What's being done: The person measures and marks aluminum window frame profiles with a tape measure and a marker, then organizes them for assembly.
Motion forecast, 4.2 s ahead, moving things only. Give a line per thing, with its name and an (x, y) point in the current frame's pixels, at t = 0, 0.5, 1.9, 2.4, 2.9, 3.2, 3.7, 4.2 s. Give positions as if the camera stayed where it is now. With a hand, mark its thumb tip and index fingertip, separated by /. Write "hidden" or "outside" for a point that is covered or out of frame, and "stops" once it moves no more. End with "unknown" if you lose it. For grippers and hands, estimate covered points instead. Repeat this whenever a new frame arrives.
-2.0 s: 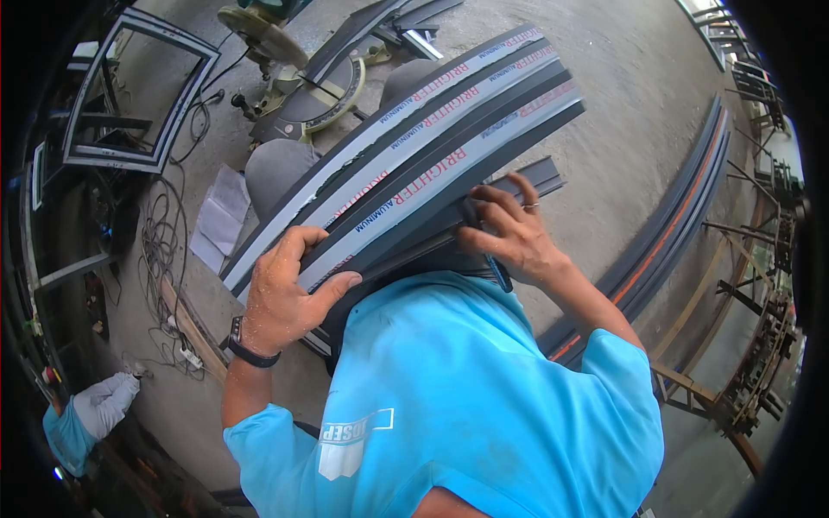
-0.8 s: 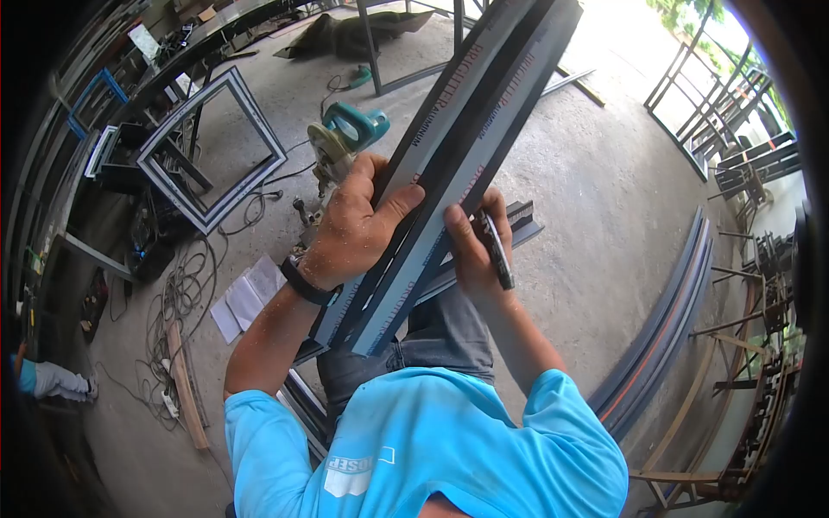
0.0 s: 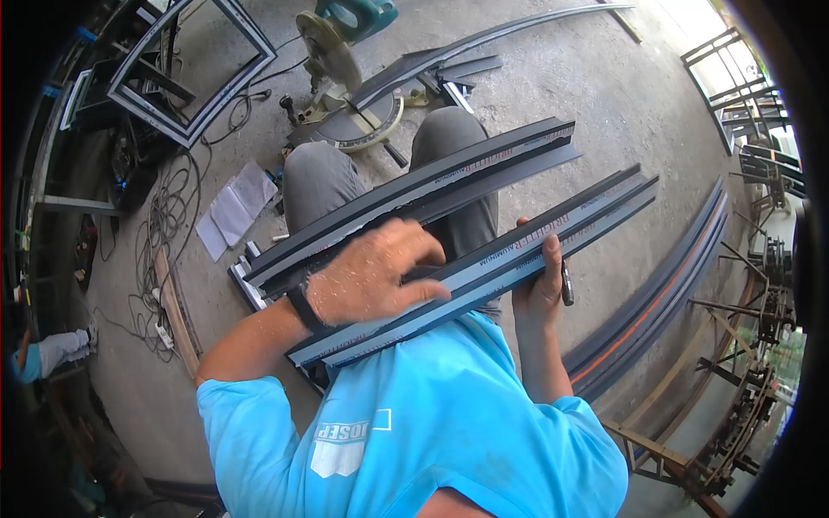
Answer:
bundle of dark aluminum profiles with printed film: (414, 197) (437, 210) (392, 196) (380, 184) (413, 155) (418, 167) (419, 182) (386, 200)
dark aluminum profile with printed film: (466, 265) (441, 226) hidden hidden hidden hidden hidden hidden
dark aluminum profile with printed film: (477, 287) (459, 246) hidden hidden hidden hidden hidden hidden
black permanent marker: (566, 282) (533, 236) (438, 176) (446, 169) (456, 158) (459, 135) (465, 157) (462, 169)
black marker cap: hidden hidden (423, 154) (408, 153) (400, 168) (384, 149) (372, 206) (353, 212)
left hand: (447, 299)/(442, 258) (395, 214)/(395, 178) (373, 264)/(384, 172) (398, 252)/(388, 164) (406, 187)/(396, 177) (417, 236)/(381, 167) (400, 260)/(369, 196) (380, 260)/(347, 198)
right hand: (555, 238)/(537, 221) (518, 197)/(520, 195) (407, 163)/(411, 137) (417, 153)/(401, 144) (410, 154)/(422, 166) (438, 109)/(429, 132) (424, 139)/(426, 135) (430, 150)/(437, 145)

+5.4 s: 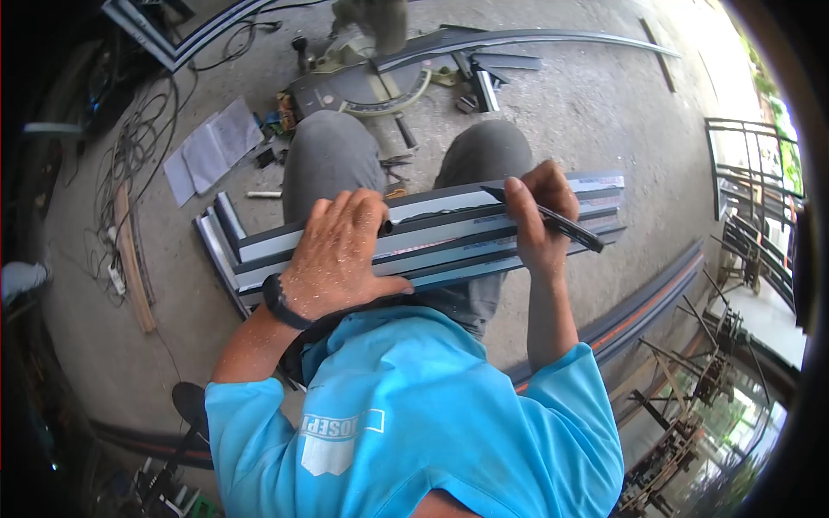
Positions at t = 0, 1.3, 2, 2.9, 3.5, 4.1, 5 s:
bundle of dark aluminum profiles with printed film: (430, 240) (432, 239) (444, 231) (602, 144) (641, 174) (631, 176) (634, 197)
black permanent marker: (548, 220) (514, 204) (539, 212) (688, 164) (659, 200) (661, 199) (639, 203)
black marker cap: (386, 227) (386, 226) (387, 224) (597, 53) (544, 69) (512, 82) (684, 68)
left hand: (399, 286)/(386, 215) (401, 289)/(388, 213) (406, 291)/(386, 213) (551, 187)/(521, 152) (524, 125)/(504, 126) (490, 106)/(483, 103) (591, 166)/(587, 178)
right hand: (508, 182)/(524, 197) (466, 178)/(488, 196) (488, 176)/(494, 174) (674, 150)/(674, 147) (640, 183)/(633, 171) (643, 183)/(639, 192) (615, 185)/(619, 170)

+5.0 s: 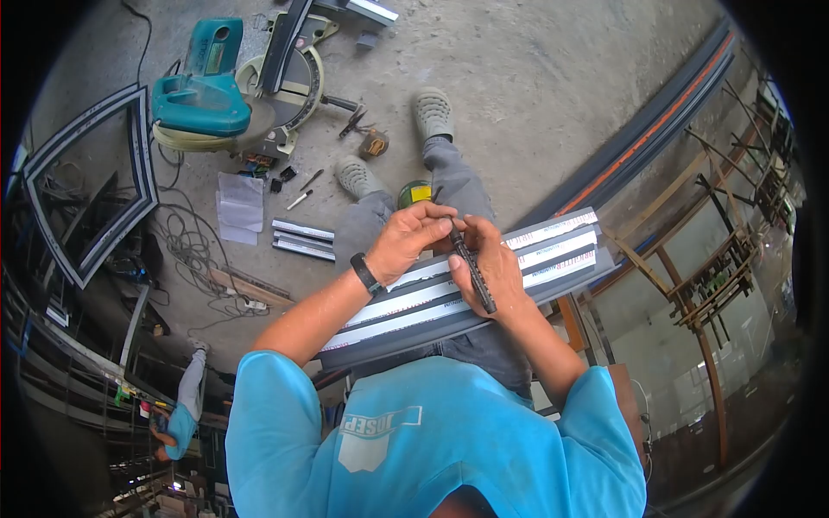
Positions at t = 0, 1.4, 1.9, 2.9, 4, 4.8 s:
bundle of dark aluminum profiles with printed film: (447, 295) outside hidden hidden hidden hidden

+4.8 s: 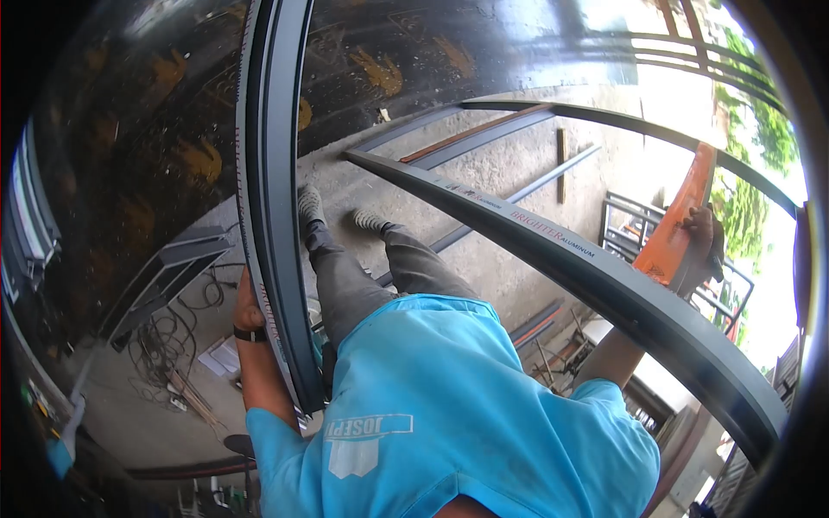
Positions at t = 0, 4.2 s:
bundle of dark aluminum profiles with printed film: (272, 207) (397, 447)
black permanent marker: (712, 259) (420, 451)
tall dark aluminum frame with crossbars: (667, 227) (482, 478)
left hand: (248, 293)/(259, 239) (426, 470)/(396, 442)
right hand: (709, 218)/(698, 216) (414, 459)/(396, 448)

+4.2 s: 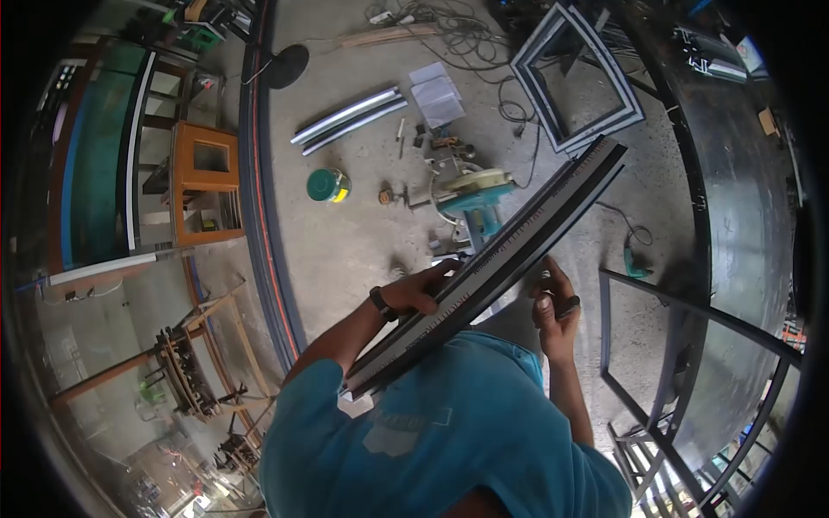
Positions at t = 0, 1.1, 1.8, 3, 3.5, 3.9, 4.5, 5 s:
bundle of dark aluminum profiles with printed film: (492, 265) (335, 136) (372, 186) (341, 176) (328, 172) stops
black permanent marker: (563, 308) (364, 183) (359, 230) (326, 192) (325, 189) (327, 186) (331, 187) (338, 188)
black marker cap: hidden hidden hidden (335, 182) (329, 174) (331, 166) (349, 163) (351, 165)
left hand: (406, 311)/(447, 264) (313, 138)/(359, 119) (366, 177)/(397, 185) (331, 181)/(344, 182) (323, 175)/(333, 171) (328, 165)/(338, 158) (331, 169)/(349, 158) (333, 170)/(351, 160)
right hand: (542, 294)/(548, 266) (366, 168)/(354, 180) (360, 220)/(359, 223) (331, 183)/(336, 190) (326, 179)/(329, 184) (331, 184)/(333, 186) (345, 173)/(344, 180) (351, 175)/(344, 182)

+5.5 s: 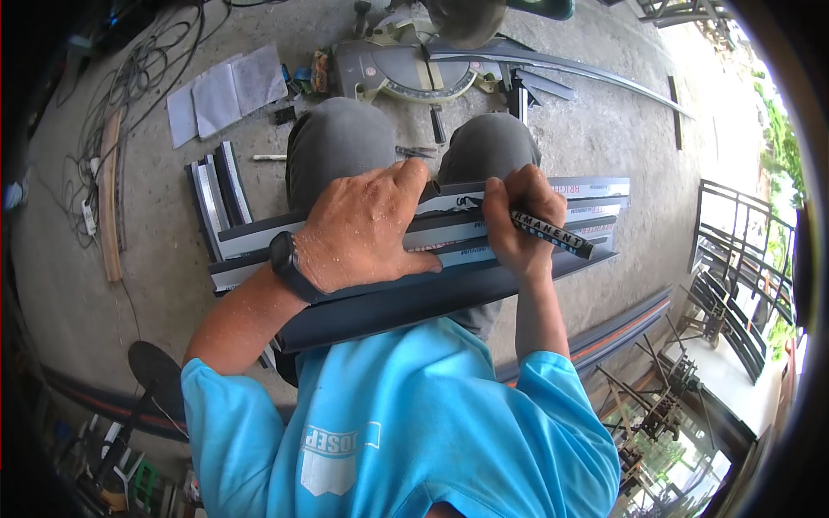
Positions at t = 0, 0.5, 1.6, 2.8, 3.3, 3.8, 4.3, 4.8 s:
bundle of dark aluminum profiles with printed film: (430, 253) (435, 247) (446, 247) (443, 247) (436, 246) (443, 242) (452, 238) (457, 239)
black permanent marker: (538, 228) (554, 225) (564, 223) (523, 280) (517, 273) (545, 272) (542, 269) (552, 267)
black marker cap: (429, 189) (428, 189) (426, 187) (414, 231) (413, 229) stops
left hand: (431, 259)/(420, 186) (428, 261)/(417, 186) (431, 260)/(420, 180) (404, 274)/(428, 218) stops
right hand: (485, 181)/(511, 206) (505, 181)/(528, 206) (522, 180)/(544, 204) (479, 234)/(502, 252) (475, 226)/(500, 250) (503, 222)/(524, 246) (508, 222)/(526, 246) (520, 219)/(539, 243)

